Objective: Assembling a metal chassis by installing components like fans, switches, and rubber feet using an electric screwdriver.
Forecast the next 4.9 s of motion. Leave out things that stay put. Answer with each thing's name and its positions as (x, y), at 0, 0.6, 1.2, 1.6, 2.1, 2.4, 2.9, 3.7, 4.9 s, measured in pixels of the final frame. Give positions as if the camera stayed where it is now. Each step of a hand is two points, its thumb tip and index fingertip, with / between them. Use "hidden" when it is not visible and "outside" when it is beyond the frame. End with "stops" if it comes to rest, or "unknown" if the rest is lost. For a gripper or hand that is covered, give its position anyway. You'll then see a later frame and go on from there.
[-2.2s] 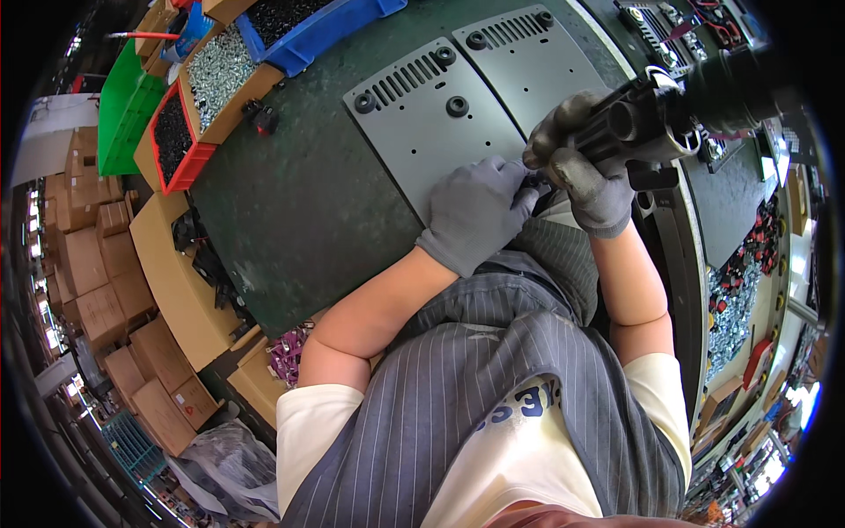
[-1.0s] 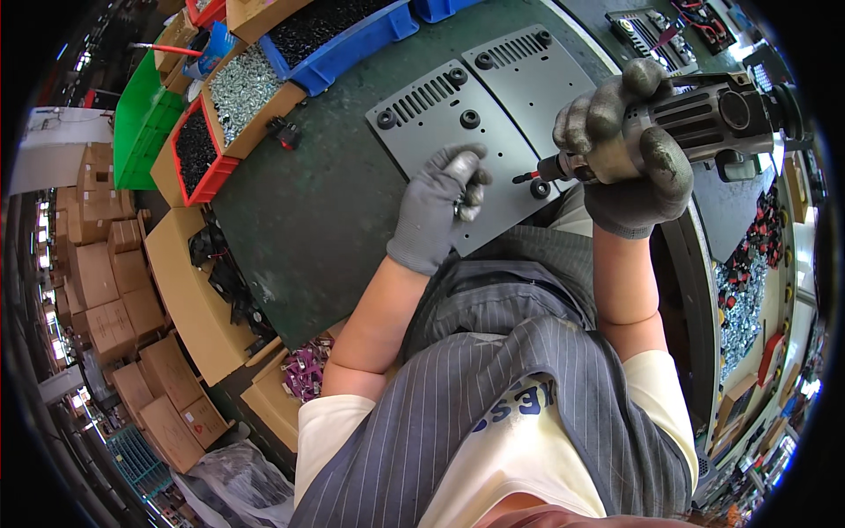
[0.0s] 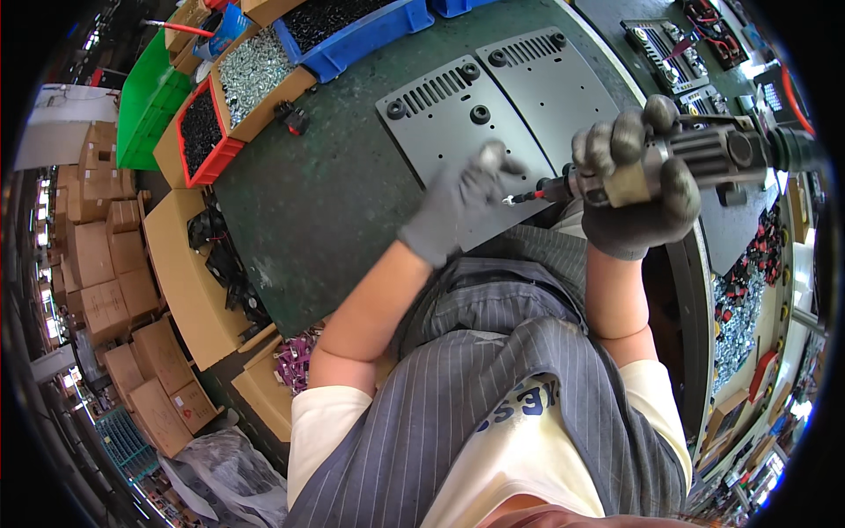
pneumatic screwdriver with orange hose: (654, 169) (609, 194) (527, 172) (509, 155) (575, 218) (450, 182) (466, 154) (465, 158) (500, 210)
black rubber foot: (479, 115) (450, 216) (471, 241) (470, 230) stops
left hand: (496, 152)/(505, 167) (460, 223)/(453, 196) (484, 243)/(470, 222) (479, 234)/(459, 223) (450, 189)/(490, 183) (402, 143)/(441, 165) (255, 33)/(279, 38) (214, 144)/(201, 133) (356, 126)/(381, 116)
right hand: (682, 180)/(655, 106) (594, 206)/(597, 132) (469, 228)/(471, 164) (458, 216)/(459, 171) (494, 260)/(512, 203) (496, 199)/(472, 176) (475, 165)/(454, 155) (485, 182)/(456, 164) (522, 269)/(488, 208)

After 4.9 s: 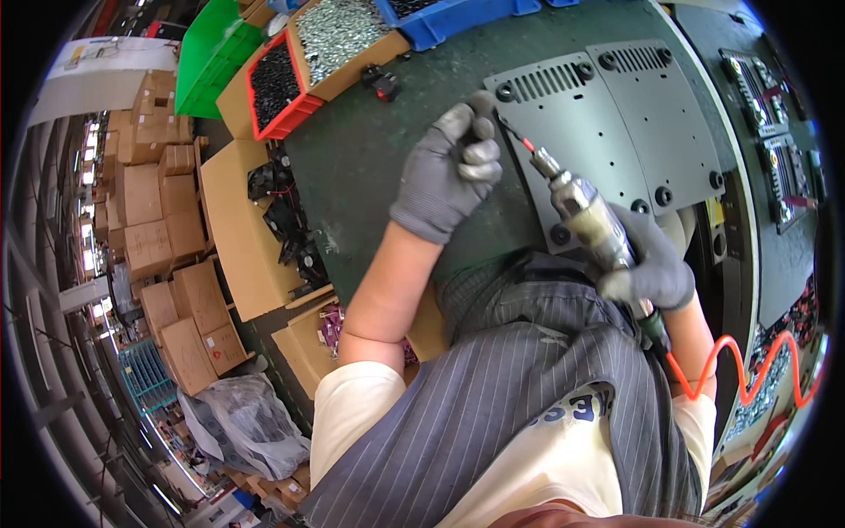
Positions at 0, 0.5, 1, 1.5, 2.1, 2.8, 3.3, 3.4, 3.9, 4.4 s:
pneumatic screwdriver with orange hose: (594, 227) (639, 289) (647, 293) (645, 288) (664, 307) (660, 303) (661, 298) (661, 295) (658, 299) (635, 282)
left hand: (455, 107)/(483, 101) (579, 164)/(605, 165) (610, 178)/(625, 179) (624, 175)/(630, 182) (559, 135)/(573, 108) (560, 122)/(585, 123) (576, 126)/(592, 121) (573, 124)/(589, 117) (593, 140)/(610, 160) (581, 159)/(588, 170)
right hand: (606, 293)/(580, 219) (635, 353)/(627, 283) (638, 347)/(643, 280) (640, 344)/(637, 280) (655, 349)/(658, 300) (650, 343)/(653, 293) (650, 332)/(658, 282) (650, 331)/(658, 281) (651, 353)/(649, 283) (630, 342)/(624, 267)

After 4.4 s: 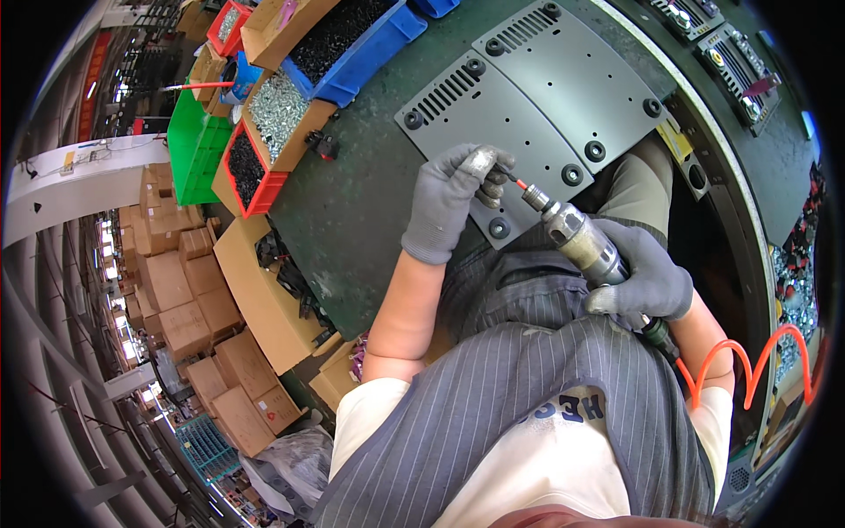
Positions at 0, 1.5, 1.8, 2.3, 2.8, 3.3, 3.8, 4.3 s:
pneumatic screwdriver with orange hose: (588, 248) (680, 266) (665, 253) (674, 219) (661, 206) (729, 233) (738, 201) (728, 174)
gray metal chassis panel: (488, 132) (479, 149) (477, 131) (486, 123) (489, 123) (485, 127) (489, 139) (480, 144)
left hand: (487, 151)/(506, 157) (492, 144)/(449, 140) (504, 141)/(478, 114) (506, 143)/(490, 117) (507, 144)/(485, 121) (504, 147)/(493, 119) (506, 148)/(493, 126) (442, 133)/(448, 129)
right hand: (594, 311)/(577, 237) (672, 303)/(633, 221) (653, 299)/(618, 230) (662, 284)/(619, 216) (644, 280)/(619, 215) (712, 274)/(702, 239) (726, 186)/(712, 192) (610, 175)/(596, 169)

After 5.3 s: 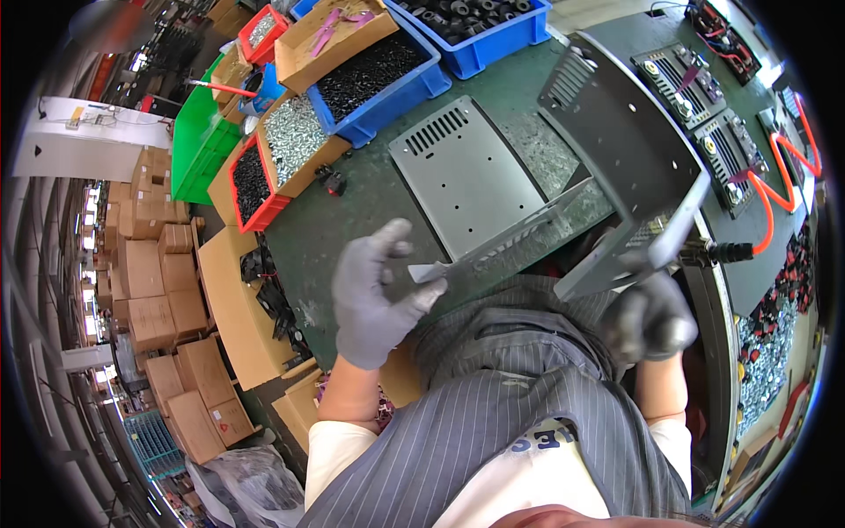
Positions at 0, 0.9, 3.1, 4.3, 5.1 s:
gray metal chassis panel: (473, 191) (473, 191) (473, 191) (473, 191) (497, 148)
gray metal chassis panel: (627, 158) (558, 117) (613, 137) (591, 109) (591, 109)
red rocker switch: hidden hidden (653, 93) hidden (669, 100)
red rocker switch: (335, 185) (336, 181) hidden (611, 108) (565, 195)
left hand: (451, 283)/(410, 227) (359, 176)/(318, 169) (650, 109)/(609, 86) (567, 56)/(593, 45) (536, 209)/(505, 179)
right hand: (667, 324)/(623, 254) (657, 146)/(658, 100) (660, 105)/(668, 64) (588, 124)/(599, 33) (567, 216)/(575, 170)

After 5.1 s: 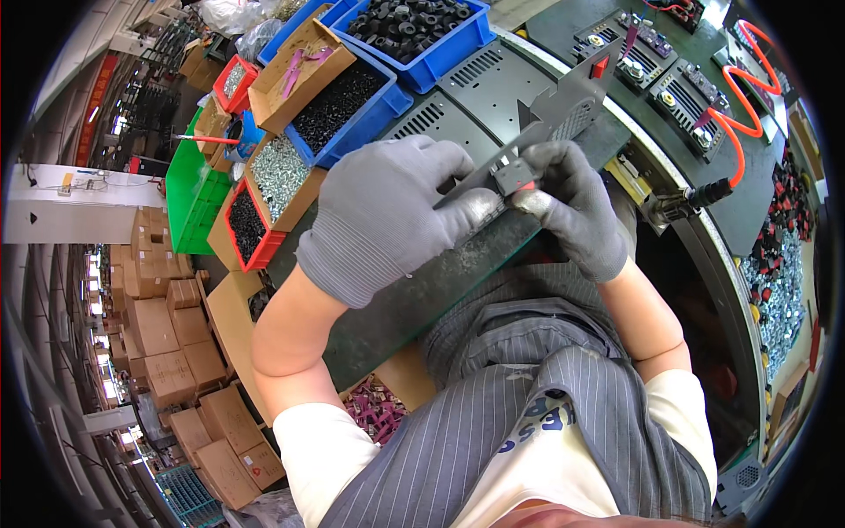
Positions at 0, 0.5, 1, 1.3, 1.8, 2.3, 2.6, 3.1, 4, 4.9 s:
gray metal chassis panel: (456, 152) (456, 145) (448, 143) (455, 141) (478, 193) (446, 177) (438, 201) stops
gray metal chassis panel: (528, 95) (528, 95) (528, 95) (528, 95) (528, 95) (521, 102) (521, 122) (557, 78) (562, 88) (515, 121)
red rocker switch: (598, 66) (598, 66) (598, 66) (598, 66) (598, 66) (604, 72) (624, 92) (641, 105) hidden (586, 89)
red rocker switch: (515, 177) (511, 167) (511, 163) (507, 149) (505, 159) (502, 166) (503, 203) hidden hidden (482, 202)
left hand: (490, 195)/(460, 176) (490, 181)/(448, 173) (507, 188)/(468, 172) (499, 174)/(464, 174) (467, 155)/(455, 150) (473, 246)/(464, 232) (465, 272)/(461, 259) (345, 269)/(327, 253) (296, 325)/(282, 330) (447, 127)/(433, 130)
right hand: (527, 196)/(528, 154) (524, 188)/(525, 158) (535, 151)/(558, 80) (516, 169)/(529, 120) (529, 165)/(527, 130) (629, 74)/(615, 60) (632, 80)/(605, 77) (637, 81)/(635, 65) (638, 91)/(640, 76) (672, 223)/(657, 220)

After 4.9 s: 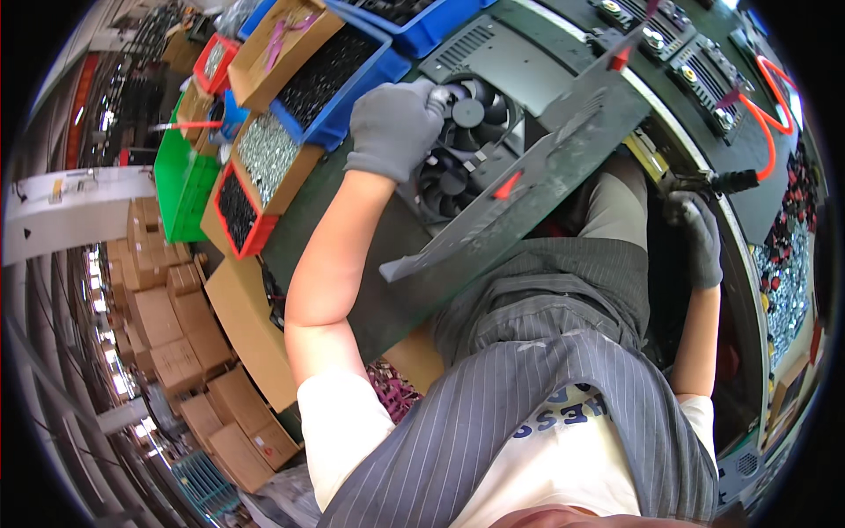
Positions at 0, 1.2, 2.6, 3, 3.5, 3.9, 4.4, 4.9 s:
pneumatic screwdriver with orange hose: (697, 185) (706, 197) (699, 264) (608, 246) (612, 255) (662, 272) (647, 271) (674, 226)
black cooling fan: (471, 114) (534, 92) stops
handful of black screws: hidden hidden (312, 74) (309, 190) (429, 199) (556, 219) (559, 212) hidden
left hand: (450, 92)/(434, 95) (366, 77)/(356, 81) (299, 62)/(309, 53) (301, 180)/(307, 159) (489, 266)/(508, 242) (555, 182)/(575, 180) (565, 171)/(585, 178) (528, 244)/(543, 269)
right hand: (690, 203)/(674, 199) (730, 176)/(719, 166) (711, 316)/(699, 256) (614, 289)/(608, 232) (623, 281)/(602, 255) (680, 326)/(645, 264) (664, 322)/(632, 263) (684, 279)/(661, 218)

